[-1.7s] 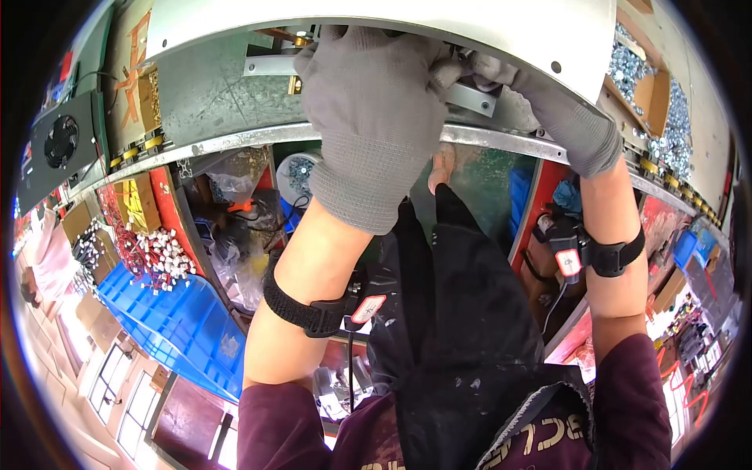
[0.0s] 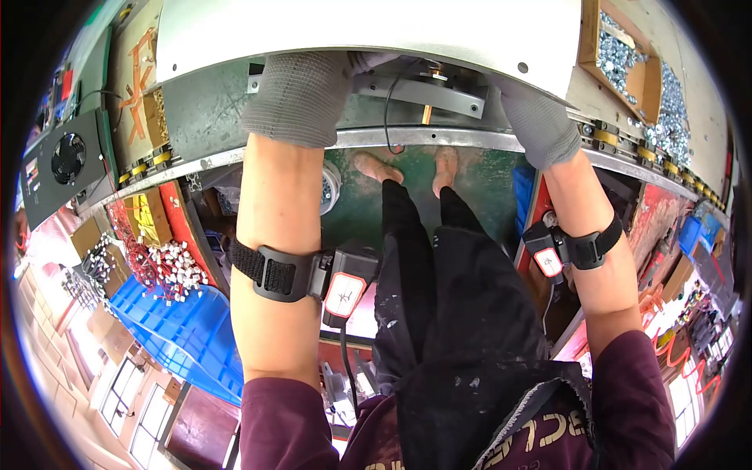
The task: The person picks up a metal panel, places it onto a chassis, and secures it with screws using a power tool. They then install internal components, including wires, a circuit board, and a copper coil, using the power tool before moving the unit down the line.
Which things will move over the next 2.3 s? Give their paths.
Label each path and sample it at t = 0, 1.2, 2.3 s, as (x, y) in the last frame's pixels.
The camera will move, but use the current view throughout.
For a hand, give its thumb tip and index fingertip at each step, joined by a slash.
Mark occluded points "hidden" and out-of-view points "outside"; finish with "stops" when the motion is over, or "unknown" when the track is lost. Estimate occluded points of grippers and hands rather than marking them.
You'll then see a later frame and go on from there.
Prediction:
left hand: (358, 30)/(345, 9) (367, 68)/(359, 37) (398, 47)/(398, 25)

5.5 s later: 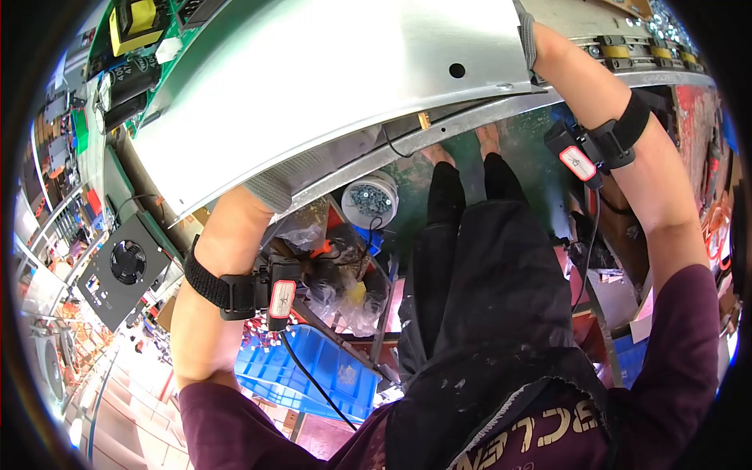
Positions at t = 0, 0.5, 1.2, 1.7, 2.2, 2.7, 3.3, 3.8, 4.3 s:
metal chassis with silver panel: (335, 82) (330, 82) (323, 90) (309, 85) (299, 79) outside outside outside (229, 22)
left hand: (361, 129)/(360, 84) (363, 129)/(362, 73) (356, 133)/(342, 107) (369, 135)/(360, 103) (376, 91)/(363, 68) outside (216, 21)/(192, 39) outside (414, 38)/(393, 38)

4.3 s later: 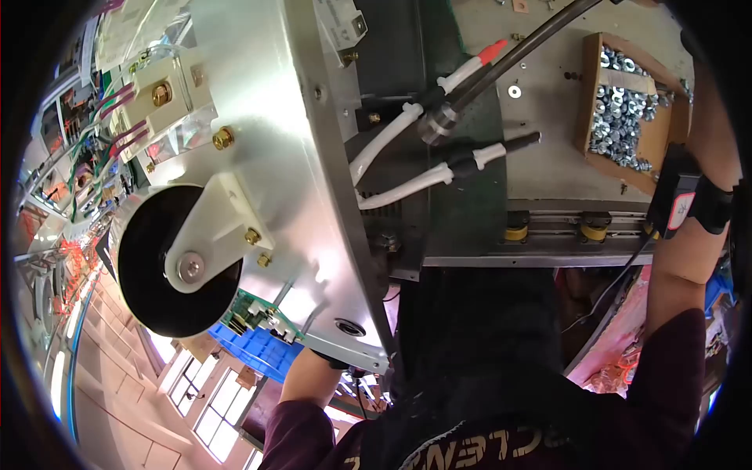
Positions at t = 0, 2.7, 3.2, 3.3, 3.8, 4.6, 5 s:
metal chassis with silver panel: (264, 164) (266, 87) stops
pneumatic wrench with long socket: (552, 29) (681, 81) hidden hidden hidden hidden hidden
red wire with white connector: hidden hidden outside outside (261, 439) (218, 394) (264, 366)
left hand: (392, 250)/(381, 239) (360, 358)/(355, 344) outside/(247, 442) (248, 469)/(253, 434) (250, 455)/(268, 434) (214, 384)/(207, 368) (353, 298)/(370, 277)

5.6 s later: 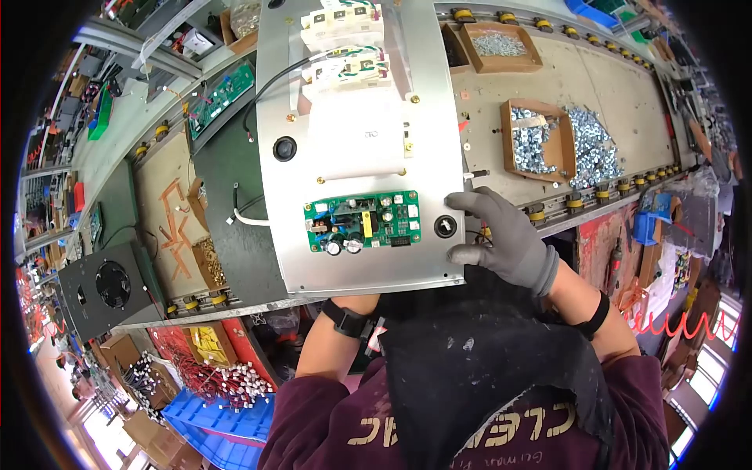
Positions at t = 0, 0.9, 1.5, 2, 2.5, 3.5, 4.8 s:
metal chassis with silver panel: (358, 141) (356, 121) (341, 106) (284, 219) (390, 179) (467, 146) (467, 146)
red wire with white connector: (445, 226) (449, 225) (342, 111) stops
left hand: (399, 248)/(403, 237) (402, 273)/(399, 252) (370, 307)/(351, 271) (158, 211)/(172, 226) (232, 252)/(225, 254) (209, 242)/(206, 232) (393, 168)/(445, 219)
right hand: (454, 258)/(457, 199) (477, 224)/(474, 199) (415, 8)/(411, 5) (489, 133)/(496, 128) (558, 101)/(558, 95) (616, 259)/(605, 257) unknown

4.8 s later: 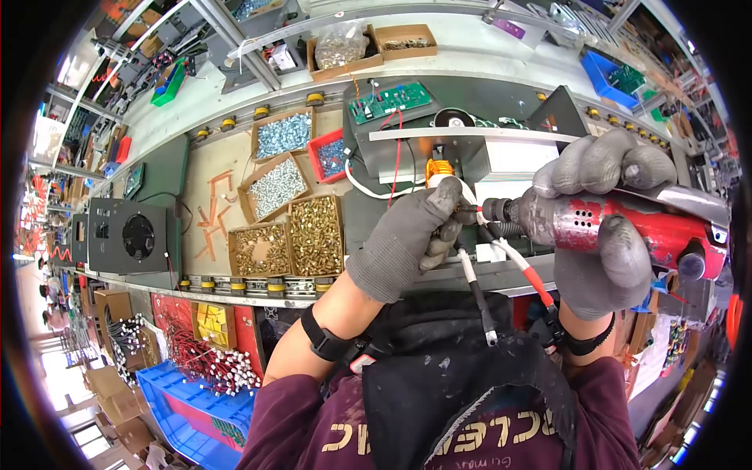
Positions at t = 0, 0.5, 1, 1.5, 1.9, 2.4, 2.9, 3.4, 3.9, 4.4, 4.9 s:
red pneumatic screwdriver: (611, 226) (611, 246) (645, 231) (640, 208) (616, 188) (608, 190) (577, 187) (563, 177) (553, 176) (617, 217) (604, 270)
brass screw: (461, 208) (490, 195) (588, 171) (590, 161) (552, 156) (538, 160) (512, 172) (491, 179) (486, 192) hidden hidden
left hand: (448, 177)/(468, 221) (448, 157)/(458, 203) (414, 196)/(417, 183) (413, 217)/(414, 210) (436, 223)/(426, 218) (451, 223)/(439, 226) (456, 230)/(462, 233) (459, 225)/(461, 226) (417, 203)/(424, 200) (453, 184)/(464, 208) (437, 221)/(455, 235)
right hand: (614, 251)/(636, 170) (627, 264)/(650, 200) (692, 243)/(682, 214) (675, 201)/(667, 177) (636, 175)/(635, 141) (620, 175)/(619, 139) (555, 175)/(564, 148) (520, 174)/(532, 148) (506, 180)/(512, 164) (648, 268)/(663, 202) (605, 341)/(639, 289)

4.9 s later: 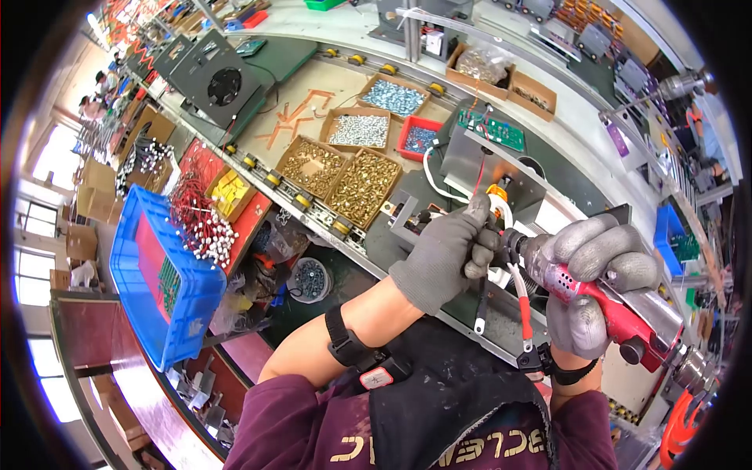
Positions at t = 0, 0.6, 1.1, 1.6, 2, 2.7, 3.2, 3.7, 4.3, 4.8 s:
red pneumatic screwdriver: (587, 296) hidden hidden hidden hidden (669, 347) (653, 293) (651, 286) (642, 276) (645, 277)
small green circuit board with wires: hidden hidden (157, 274) (169, 284) (128, 261) (597, 260) (573, 278) hidden hidden hidden
brass screw: hidden hidden hidden hidden hidden (635, 296) (620, 263) hidden hidden hidden
left hand: (481, 202)/(486, 221) (198, 203)/(234, 202) (159, 271)/(158, 278) (182, 282)/(169, 276) (122, 256)/(123, 253) (591, 263)/(583, 256) (569, 279)/(561, 274) (566, 282)/(560, 277) (561, 288)/(553, 284) (560, 288)/(555, 281)

